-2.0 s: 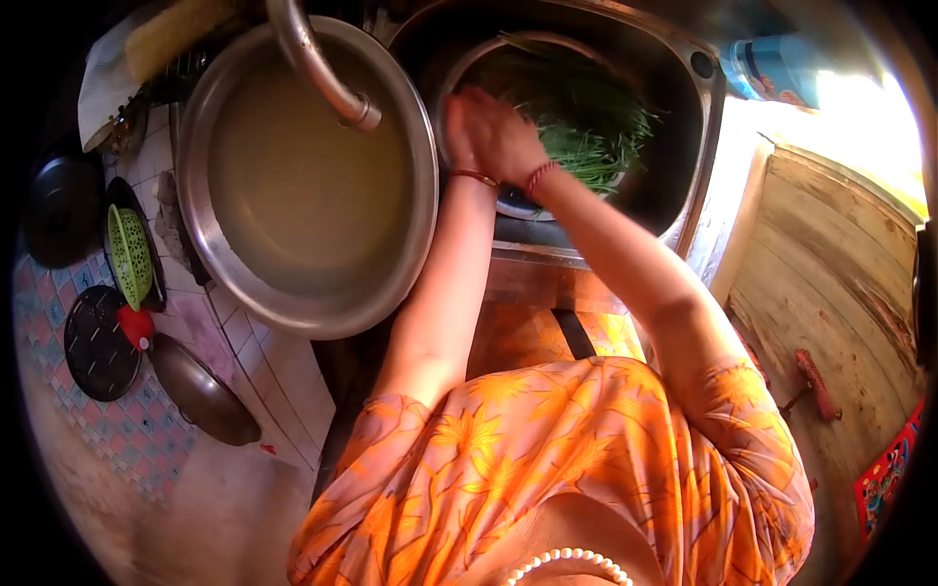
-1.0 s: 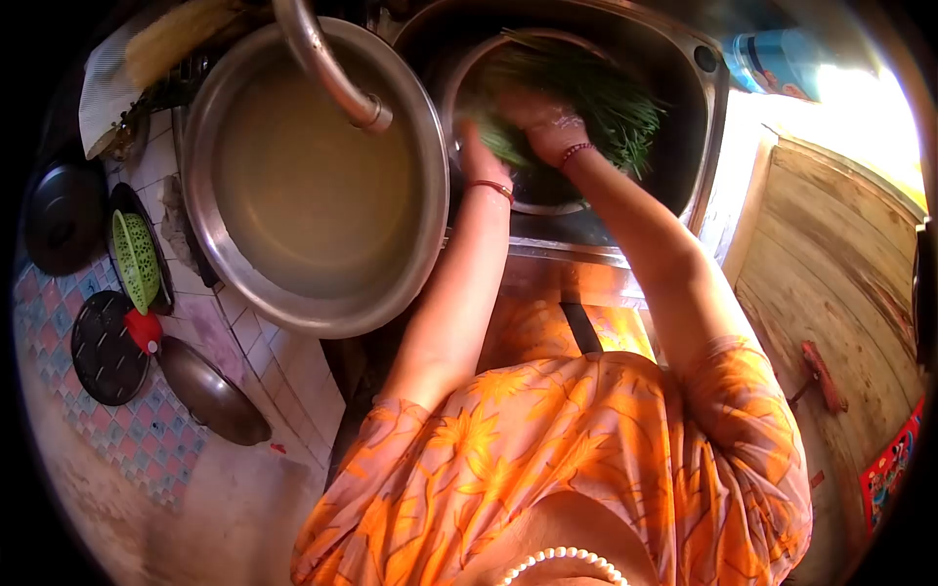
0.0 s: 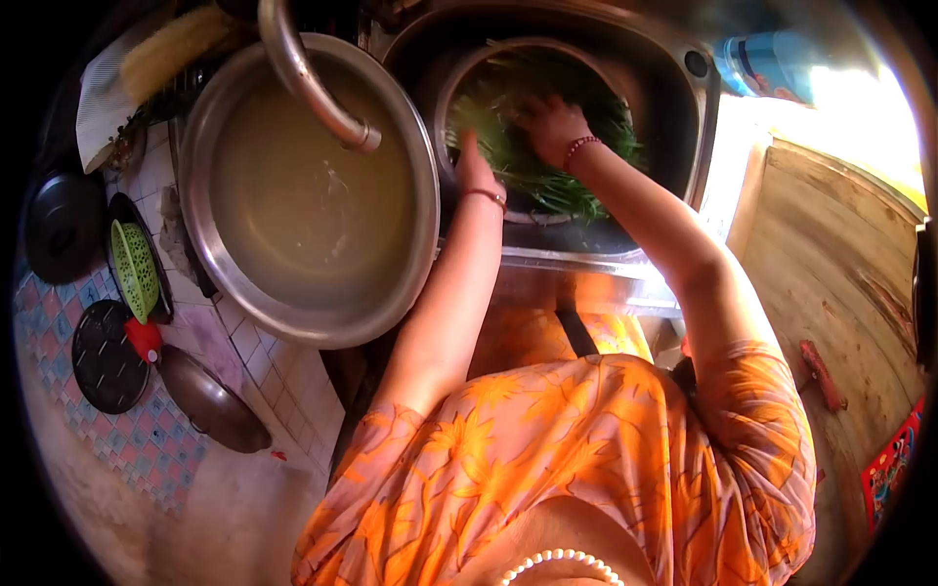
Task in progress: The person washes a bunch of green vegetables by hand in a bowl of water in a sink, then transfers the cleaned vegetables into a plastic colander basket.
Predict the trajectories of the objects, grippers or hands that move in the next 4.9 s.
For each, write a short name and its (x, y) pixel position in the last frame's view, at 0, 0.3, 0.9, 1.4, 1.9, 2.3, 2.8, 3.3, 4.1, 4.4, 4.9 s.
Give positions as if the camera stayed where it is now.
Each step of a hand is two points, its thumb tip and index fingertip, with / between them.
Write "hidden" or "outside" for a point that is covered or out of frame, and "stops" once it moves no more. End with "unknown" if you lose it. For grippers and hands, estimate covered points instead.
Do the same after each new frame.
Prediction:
bunch of long green vegetables: (535, 139) (533, 148) (535, 141) (588, 122) (522, 119) (523, 118) (527, 122) (545, 118) (533, 121) (529, 140) (554, 125)
left hand: (464, 131)/(482, 126) (469, 128)/(484, 125) (500, 98)/(504, 95) (634, 139)/(582, 70) (511, 116)/(480, 115) (493, 109)/(483, 121) (447, 132)/(467, 127) (450, 135)/(473, 131) (462, 134)/(475, 142) (462, 134)/(472, 147) (449, 143)/(467, 140)
right hand: (535, 127)/(520, 109) (528, 98)/(518, 80) (509, 105)/(514, 87) (627, 146)/(594, 45) (530, 121)/(525, 91) (540, 118)/(534, 89) (529, 149)/(506, 136) (499, 159)/(486, 140) (530, 138)/(515, 122) (528, 137)/(515, 117) (491, 146)/(480, 132)

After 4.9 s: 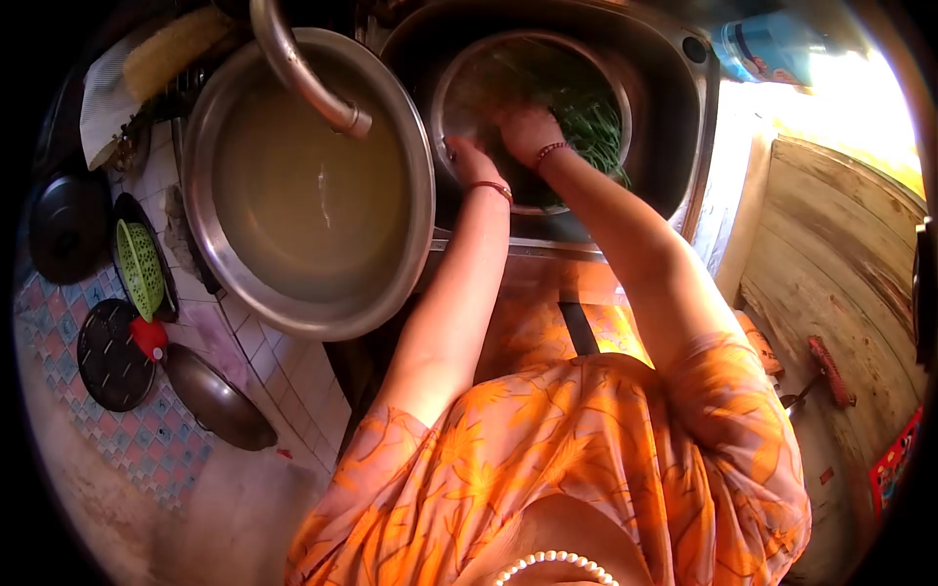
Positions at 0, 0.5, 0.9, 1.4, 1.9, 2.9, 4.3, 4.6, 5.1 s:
bunch of long green vegetables: (554, 117) (540, 130) (535, 138) (537, 136) (541, 123) (528, 126) hidden hidden (93, 458)
left hand: (449, 137)/(468, 134) (466, 105)/(468, 120) (485, 80)/(487, 80) (501, 97)/(489, 97) (485, 129)/(484, 131) (463, 126)/(475, 136) unknown
right hand: (491, 138)/(479, 125) (535, 58)/(534, 39) (497, 71)/(497, 61) (506, 85)/(511, 77) (527, 128)/(512, 114) (538, 131)/(517, 115) unknown

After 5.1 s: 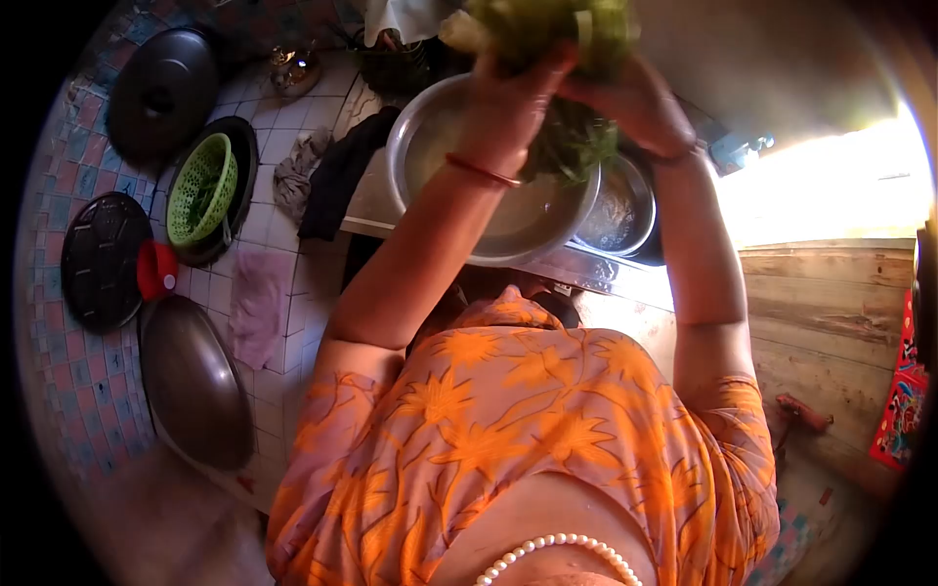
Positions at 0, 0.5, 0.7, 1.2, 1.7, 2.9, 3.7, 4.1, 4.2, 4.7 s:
bunch of long green vegetables: (563, 66) (484, 154) (482, 152) (486, 163) (495, 181) (467, 169) (453, 170) (459, 165) stops
small stainless steel bowl: (613, 205) (613, 205) (613, 205) (613, 205) (613, 205) (610, 192) (637, 197) (692, 170) (705, 163) (738, 158)
left hand: (571, 55)/(548, 25) (466, 152)/(431, 140) (466, 158)/(443, 148) (484, 159)/(464, 129) (490, 179)/(481, 154) (533, 181)/(538, 148) (527, 184)/(530, 151) (544, 181)/(540, 149) stops
right hand: (561, 91)/(556, 41) (496, 151)/(506, 120) (499, 153)/(507, 129) (504, 156)/(498, 131) (500, 171)/(493, 157) (634, 226)/(631, 228) (656, 239)/(653, 237) (726, 223)/(742, 195) (745, 223)/(760, 195) (783, 228)/(803, 211)

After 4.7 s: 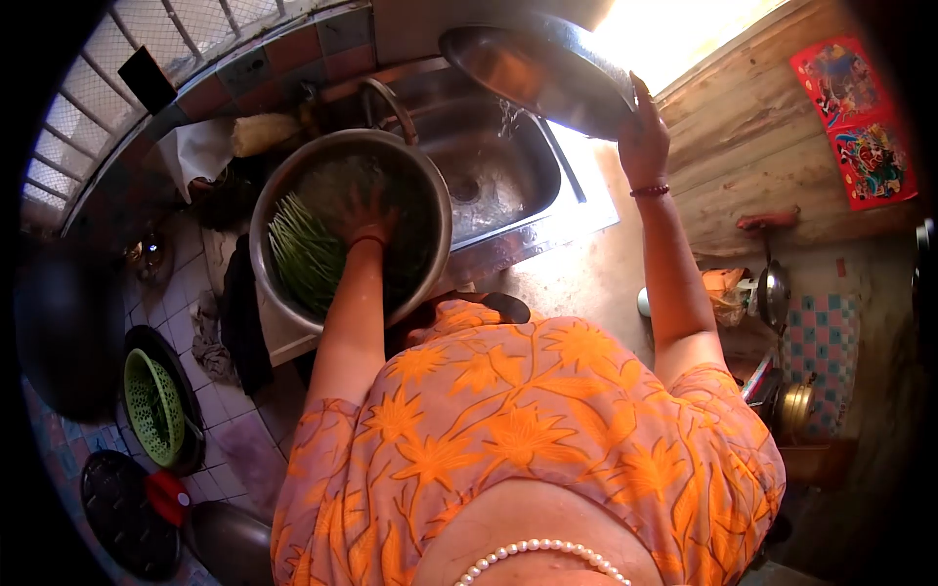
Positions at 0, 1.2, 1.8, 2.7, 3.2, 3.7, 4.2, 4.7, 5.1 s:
bunch of long green vegetables: (319, 249) (347, 253) (341, 226) (337, 218) (338, 229) (342, 235) (360, 214) (350, 212) (343, 228)
small stainless steel bowl: (539, 76) (466, 171) stops
left hand: (397, 210)/(377, 186) (291, 228)/(292, 227) (317, 233)/(337, 240) (309, 234)/(319, 235) (319, 259)/(332, 266) (307, 247)/(315, 248) (288, 217)/(301, 209) (287, 213)/(300, 203) (284, 225)/(287, 231)
right hand: (628, 103)/(637, 74) (491, 152)/(490, 133) (333, 226)/(339, 227) (342, 196)/(345, 174) (349, 246)/(330, 228) (351, 220)/(334, 219) (290, 221)/(293, 212) (291, 218)/(292, 204) (316, 191)/(318, 190)

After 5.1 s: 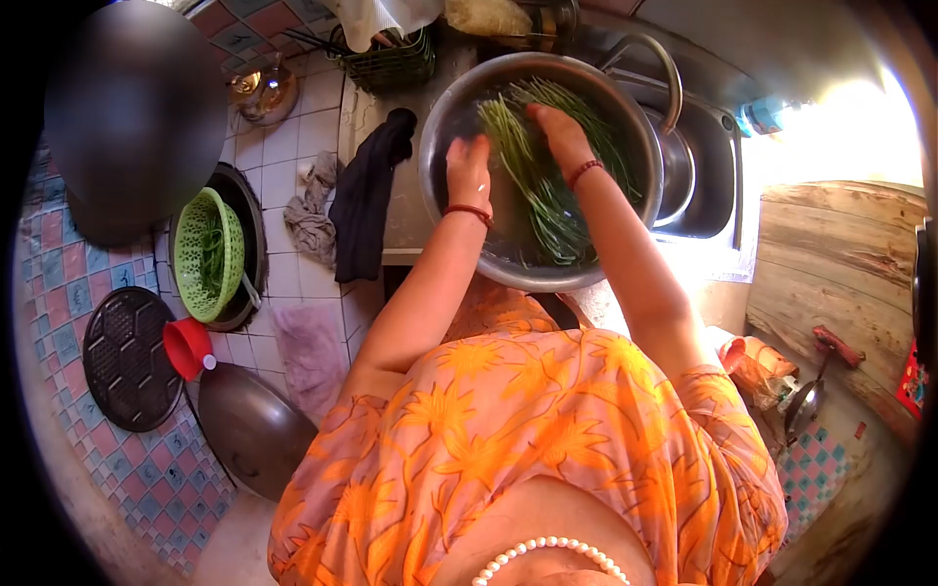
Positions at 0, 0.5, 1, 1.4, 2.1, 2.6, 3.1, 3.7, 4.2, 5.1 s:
left hand: (485, 131)/(473, 133) (463, 144)/(480, 147) (470, 148)/(477, 147) (472, 161)/(473, 161) (481, 159)/(482, 161) (484, 157)/(488, 157) (487, 157)/(500, 153) (489, 159)/(485, 162) (491, 155)/(499, 162) (496, 157)/(498, 164)
right hand: (534, 112)/(528, 107) (518, 128)/(534, 113) (510, 187)/(511, 180) (514, 145)/(525, 137) (517, 151)/(527, 128) (521, 153)/(529, 135) (539, 197)/(531, 183) (524, 156)/(532, 139) (511, 179)/(510, 159) (556, 138)/(550, 124)

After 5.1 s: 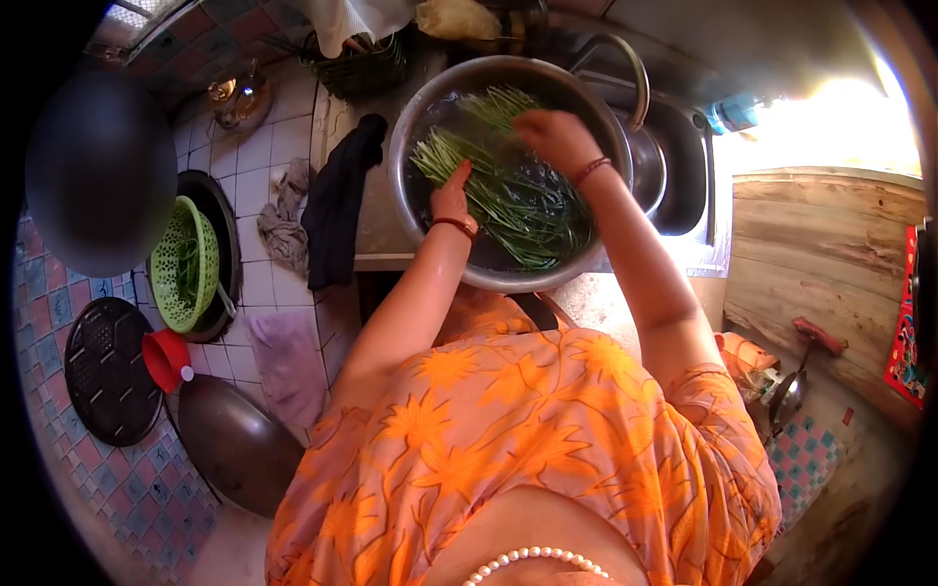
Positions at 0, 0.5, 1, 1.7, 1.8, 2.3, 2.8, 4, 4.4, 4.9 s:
bunch of long green vegetables: (506, 183) (510, 163) (612, 119) (500, 161) (495, 161) (503, 168) (501, 172) (520, 159) (516, 165) (510, 170)
left hand: (465, 160)/(468, 167) (503, 144)/(501, 132) (609, 104)/(608, 56) (470, 145)/(465, 139) (474, 146)/(460, 144) (462, 138)/(444, 160) (434, 154)/(434, 167) (426, 151)/(446, 151) (428, 149)/(450, 152) (433, 149)/(443, 157)
right hand: (523, 139)/(518, 125) (514, 137)/(506, 127) (646, 151)/(646, 19) (537, 130)/(547, 115) (526, 134)/(543, 113) (542, 125)/(544, 119) (515, 173)/(500, 160) (487, 194)/(473, 171) (495, 197)/(481, 172) (504, 182)/(502, 160)

